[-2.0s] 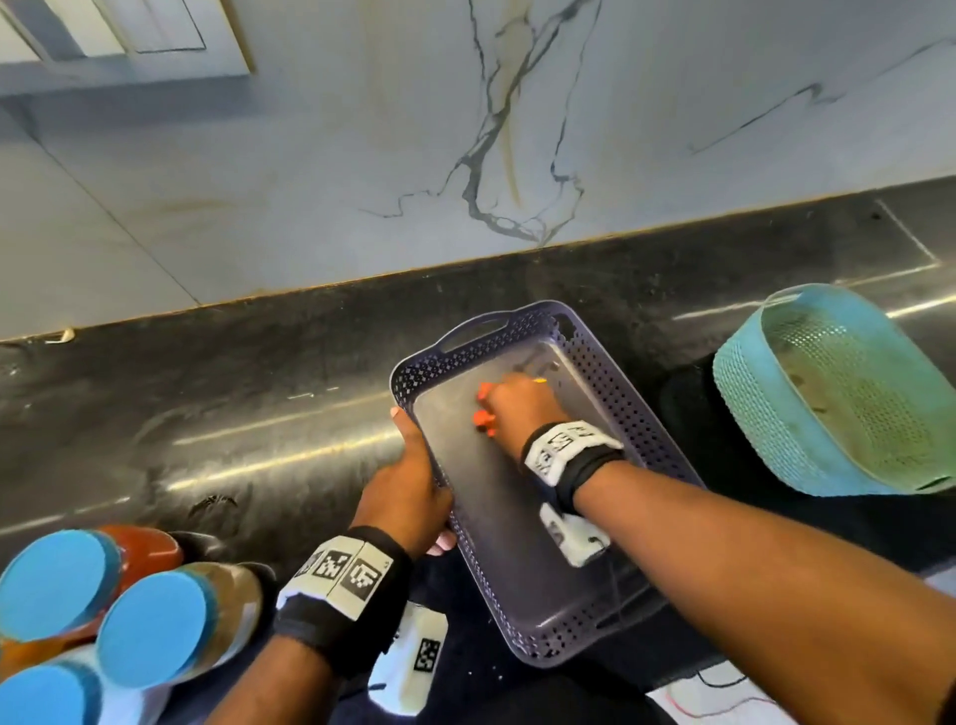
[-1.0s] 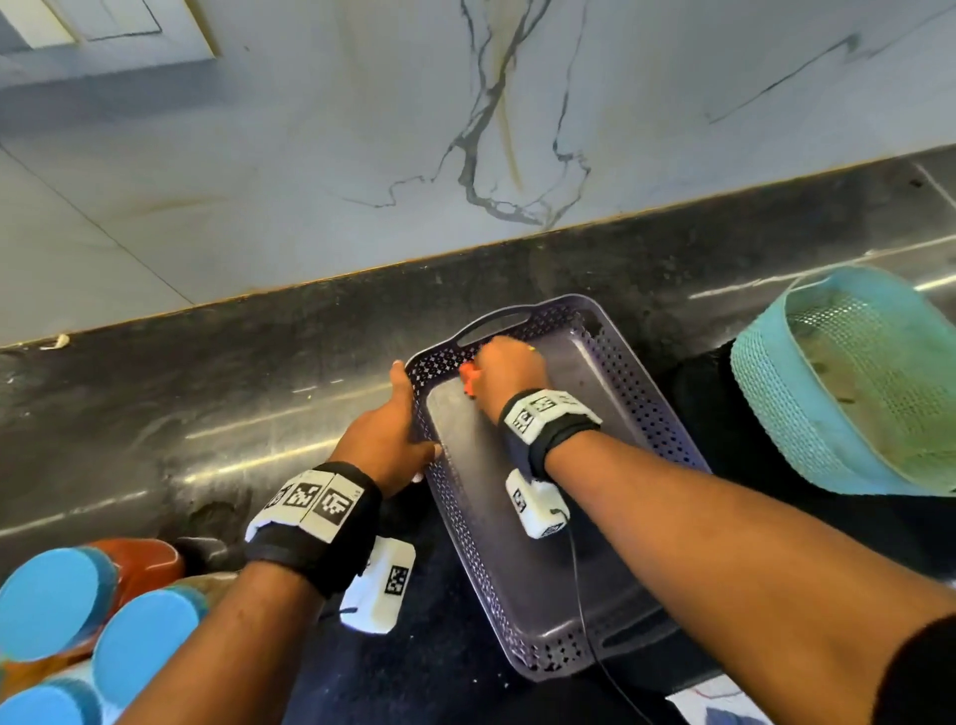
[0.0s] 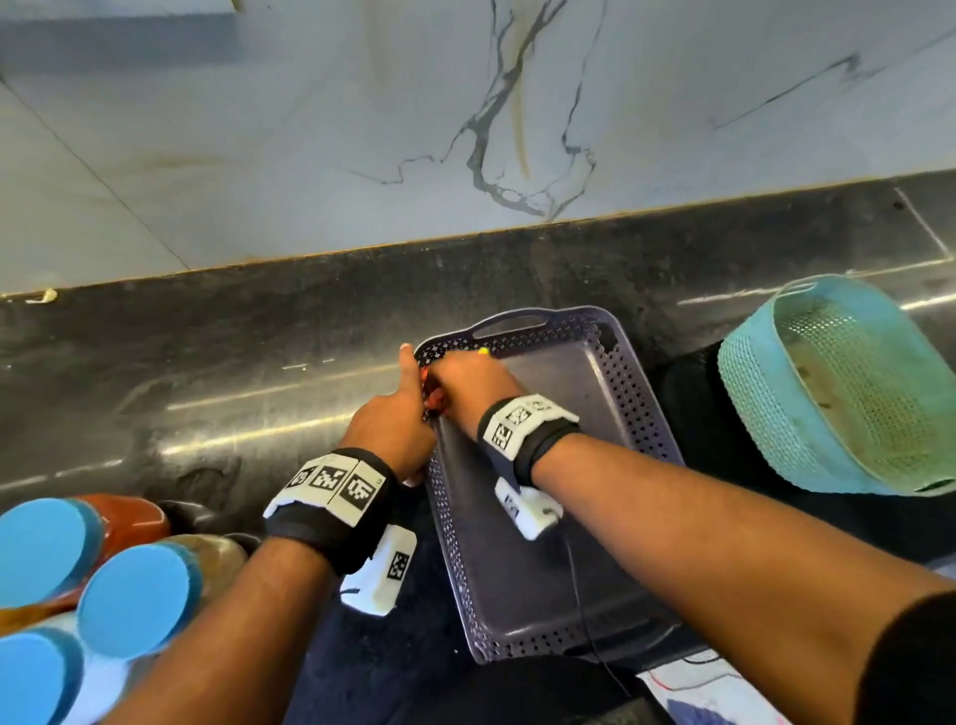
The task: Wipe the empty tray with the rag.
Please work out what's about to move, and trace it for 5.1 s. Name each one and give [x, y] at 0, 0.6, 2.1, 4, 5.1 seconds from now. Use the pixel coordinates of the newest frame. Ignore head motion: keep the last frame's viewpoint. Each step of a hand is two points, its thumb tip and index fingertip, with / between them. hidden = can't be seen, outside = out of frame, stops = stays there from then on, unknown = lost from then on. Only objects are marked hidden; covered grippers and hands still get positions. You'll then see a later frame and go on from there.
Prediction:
purple perforated tray: [556, 486] [555, 484] [560, 449] [561, 408] [564, 435]
orange rag: [433, 392] [544, 377] [514, 433] [460, 346] [501, 338]
left hand: [431, 413]/[407, 338] [438, 416]/[415, 337] [454, 333]/[440, 272] [420, 484]/[402, 408] [405, 473]/[399, 421]
right hand: [441, 392]/[439, 396] [554, 384]/[548, 385] [534, 430]/[515, 432] [458, 360]/[466, 345] [512, 343]/[501, 350]

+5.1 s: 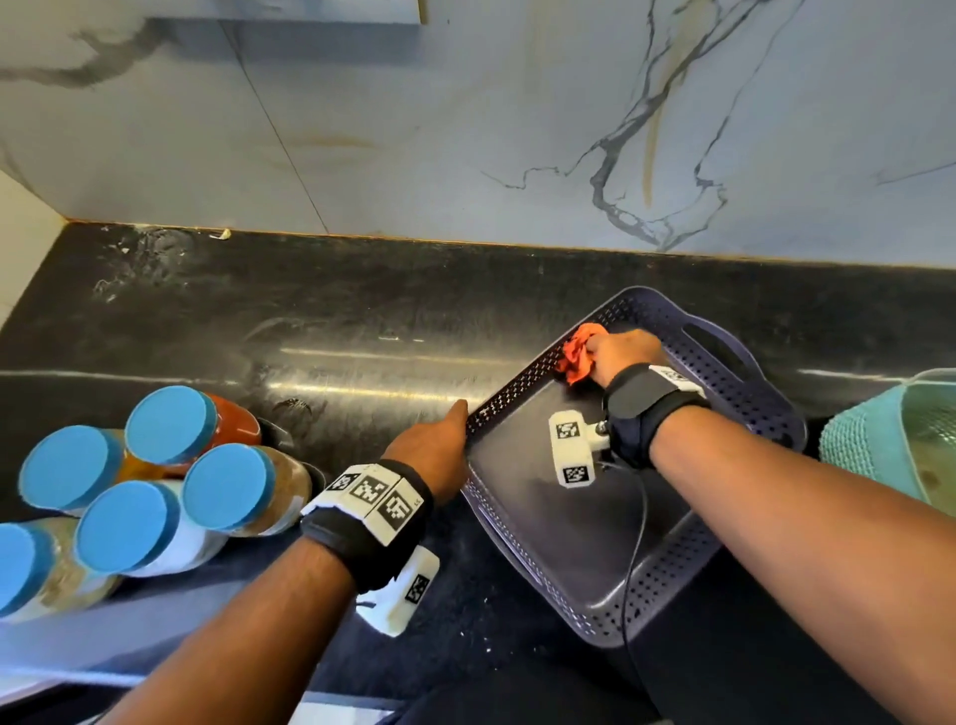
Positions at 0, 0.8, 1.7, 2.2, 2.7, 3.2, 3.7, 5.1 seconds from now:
purple perforated tray: [620, 463] [611, 433] [619, 467] [601, 471] [595, 468] [590, 459] [590, 464] [575, 458]
orange rag: [580, 353] [485, 480] [471, 472] [509, 606] [480, 529] [486, 578] [535, 582] [652, 566]
left hand: [458, 454]/[465, 406] [467, 481]/[469, 427] [464, 466]/[455, 437] [433, 444]/[438, 417] [467, 494]/[454, 532] [442, 496]/[427, 480] [441, 518]/[430, 485] [411, 449]/[407, 433]
right hand: [590, 361]/[577, 363] [497, 505]/[486, 494] [483, 471]/[473, 465] [523, 598]/[518, 599] [484, 521]/[474, 501] [513, 568]/[513, 589] [561, 578]/[553, 589] [658, 570]/[685, 583]

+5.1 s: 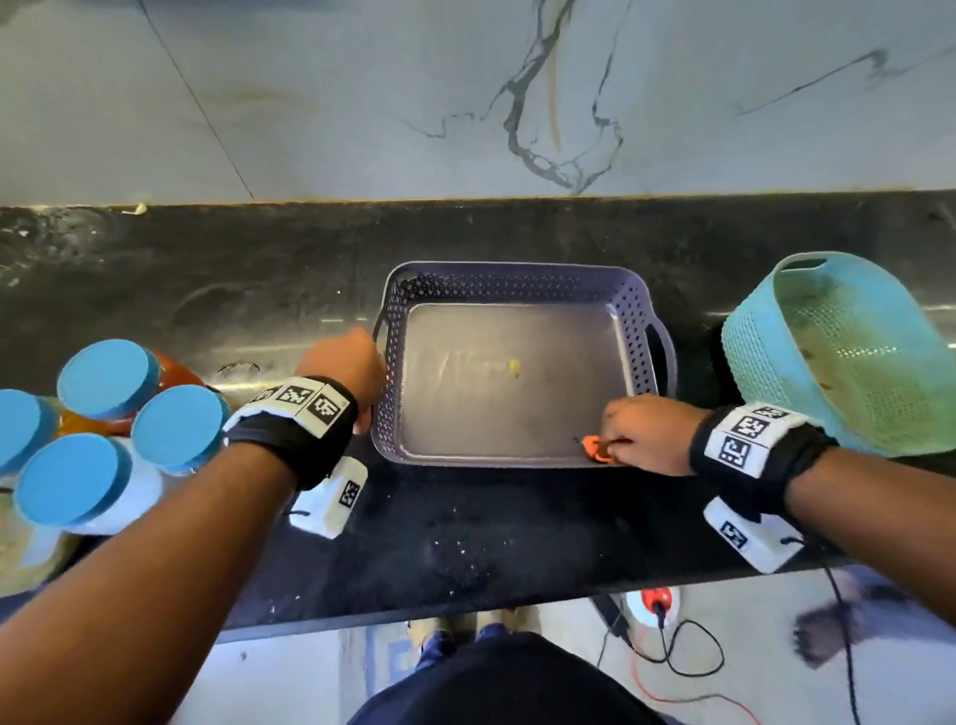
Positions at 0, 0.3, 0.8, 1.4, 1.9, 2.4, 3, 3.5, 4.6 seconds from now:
purple perforated tray: [518, 363] [506, 363] [489, 351] [487, 362] [490, 360] [458, 349] [459, 357] [464, 351] [489, 336]
orange rag: [596, 448] [512, 458] [473, 453] [605, 402] [517, 489] [488, 419] [463, 398] [476, 360] [456, 393]
left hand: [365, 378]/[360, 366] [341, 343]/[328, 339] [399, 408]/[400, 417] [405, 405]/[392, 413] [396, 404]/[385, 406] [383, 402]/[356, 409] [347, 316]/[310, 308] [331, 310]/[327, 310] [342, 371]/[314, 353]
right hand: [601, 447]/[625, 459] [514, 492]/[522, 472] [475, 500]/[490, 470] [603, 391]/[616, 391] [521, 484]/[509, 481] [483, 407]/[474, 398] [472, 392]/[444, 385] [489, 355]/[471, 349] [448, 376]/[437, 383]

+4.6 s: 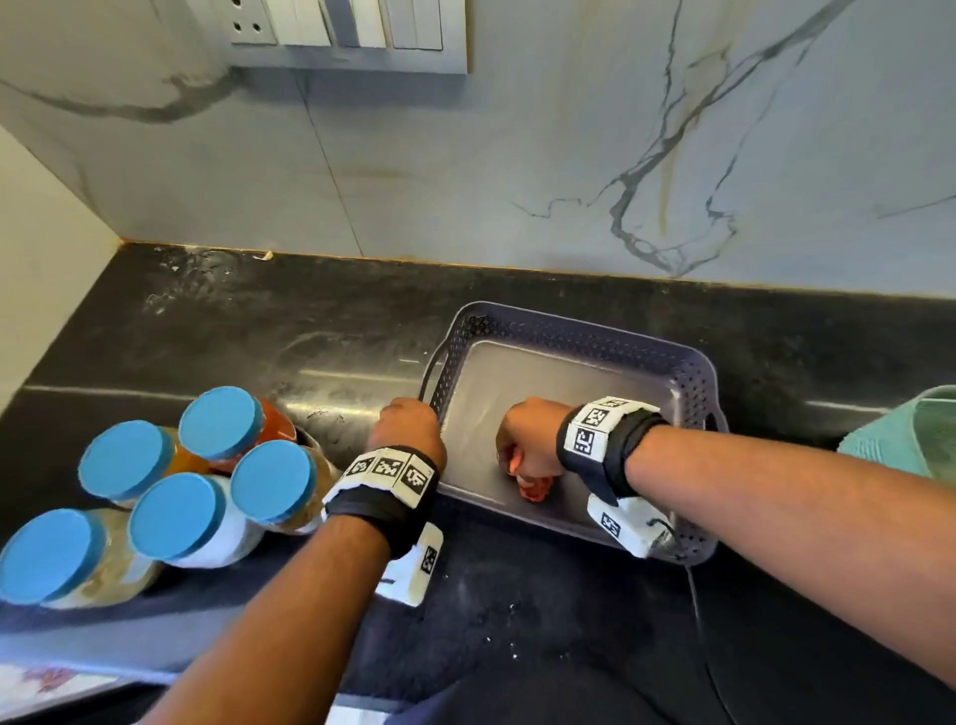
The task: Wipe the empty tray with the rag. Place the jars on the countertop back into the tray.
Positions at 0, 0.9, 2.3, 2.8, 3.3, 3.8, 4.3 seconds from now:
purple perforated tray: [571, 426] [572, 445] [562, 402] [554, 401] stops
orange rag: [529, 478] outside outside stops
blue-lidded jar of beige powder: [78, 558] [78, 558] [78, 558] [78, 558] [78, 558] [111, 544] [41, 573]
blue-lidded jar of brown powder: [284, 486] [284, 486] [284, 486] [284, 486] [305, 475] [302, 482] [324, 444]
left hand: [421, 440]/[397, 416] [789, 476]/[790, 462] [487, 482]/[417, 402] [397, 463]/[403, 428] [142, 539]/[111, 490] [128, 603]/[67, 504] [22, 628]/outside
right hand: [523, 461]/[510, 464] outside [664, 512]/[689, 394] [548, 442]/[561, 404] [276, 513]/[254, 448] [274, 539]/[244, 465] [282, 491]/[278, 400]

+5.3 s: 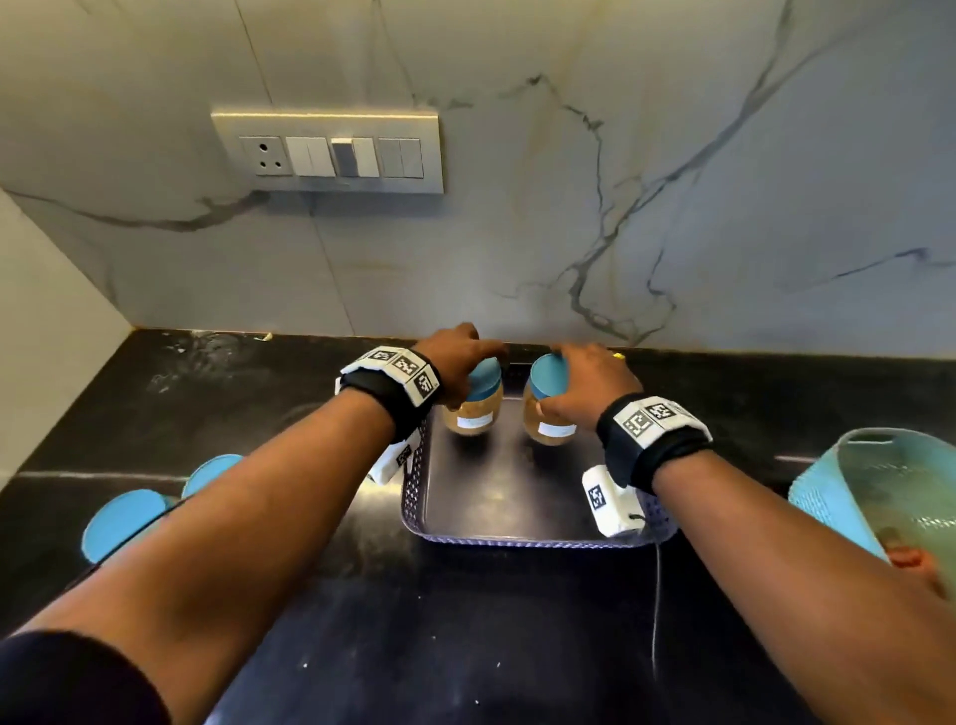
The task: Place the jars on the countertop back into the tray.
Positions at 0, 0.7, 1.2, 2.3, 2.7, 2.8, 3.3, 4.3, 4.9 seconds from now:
blue-lidded jar of brown powder: [550, 399] [518, 401] [523, 402] [531, 401] stops
blue-lidded jar of yellow-orange powder: hidden hidden hidden [148, 533] [134, 518] [127, 496] [354, 402] [499, 456] [495, 455]
blue-lidded jar of red powder: hidden hidden hidden [237, 502] [243, 481] [250, 453] [458, 381] [590, 409] [577, 418]
left hand: [456, 406]/[500, 355] [444, 417]/[487, 355] [451, 412]/[487, 355] [134, 582]/[145, 477] [138, 548]/[134, 470] [145, 516]/[128, 441] [356, 422]/[358, 336] [488, 474]/[511, 416] [487, 458]/[501, 396]
right hand: [539, 403]/[558, 352] [507, 409]/[523, 358] [515, 415]/[529, 361] [241, 514]/[197, 460] [225, 507]/[220, 437] [226, 477]/[232, 405] [435, 393]/[454, 306] [594, 427]/[602, 360] [559, 403]/[566, 356]

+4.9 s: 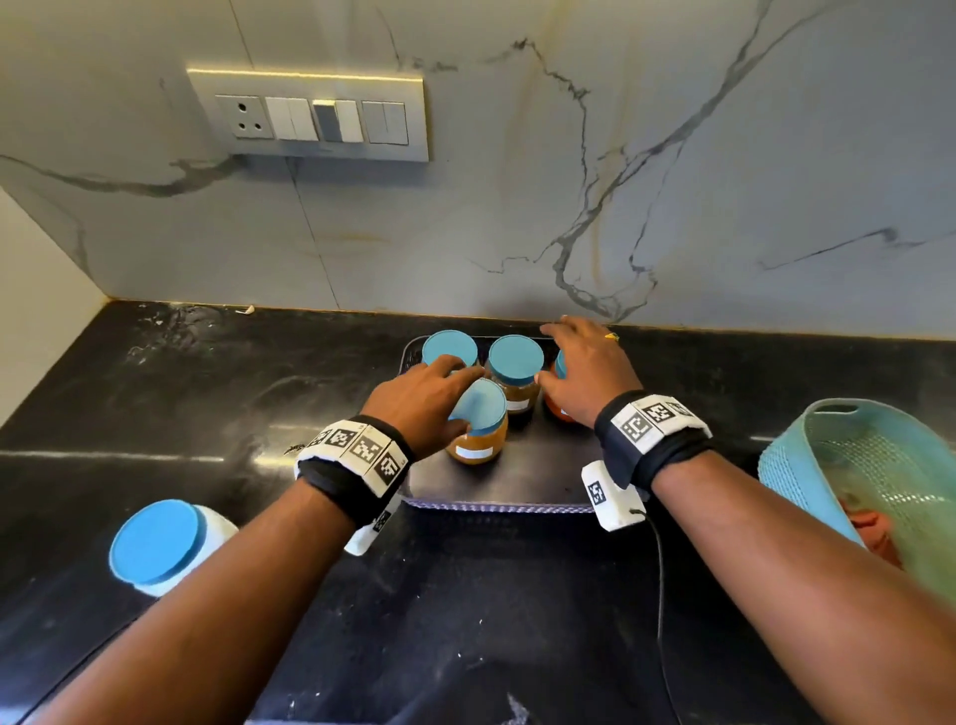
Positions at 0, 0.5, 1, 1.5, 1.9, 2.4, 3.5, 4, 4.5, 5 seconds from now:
blue-lidded jar of yellow-orange powder: [478, 420] [458, 430] [458, 430] [458, 430] [474, 418] [488, 416] [490, 420] [485, 418] stops
blue-lidded jar of red powder: [559, 389] [580, 372] stops
blue-lidded jar of white powder: [170, 547] [170, 547] [190, 552] [459, 364] [566, 418] [547, 424] stops
left hand: [470, 423]/[484, 364] [172, 481]/[167, 440] [96, 559]/[106, 515] [343, 406]/[353, 370] [481, 439]/[453, 384] [480, 441]/[462, 393] [491, 437]/[467, 384] [495, 442]/[455, 386] [497, 445]/[425, 355] [437, 398]/[417, 347]
right hand: [541, 371]/[548, 327] [268, 502]/[250, 449] [179, 576]/[172, 512] [449, 381]/[451, 295] [557, 429]/[571, 366] [541, 439]/[553, 374] [540, 439]/[559, 374] [551, 436]/[575, 367] [562, 448]/[626, 362] [619, 417]/[625, 370]

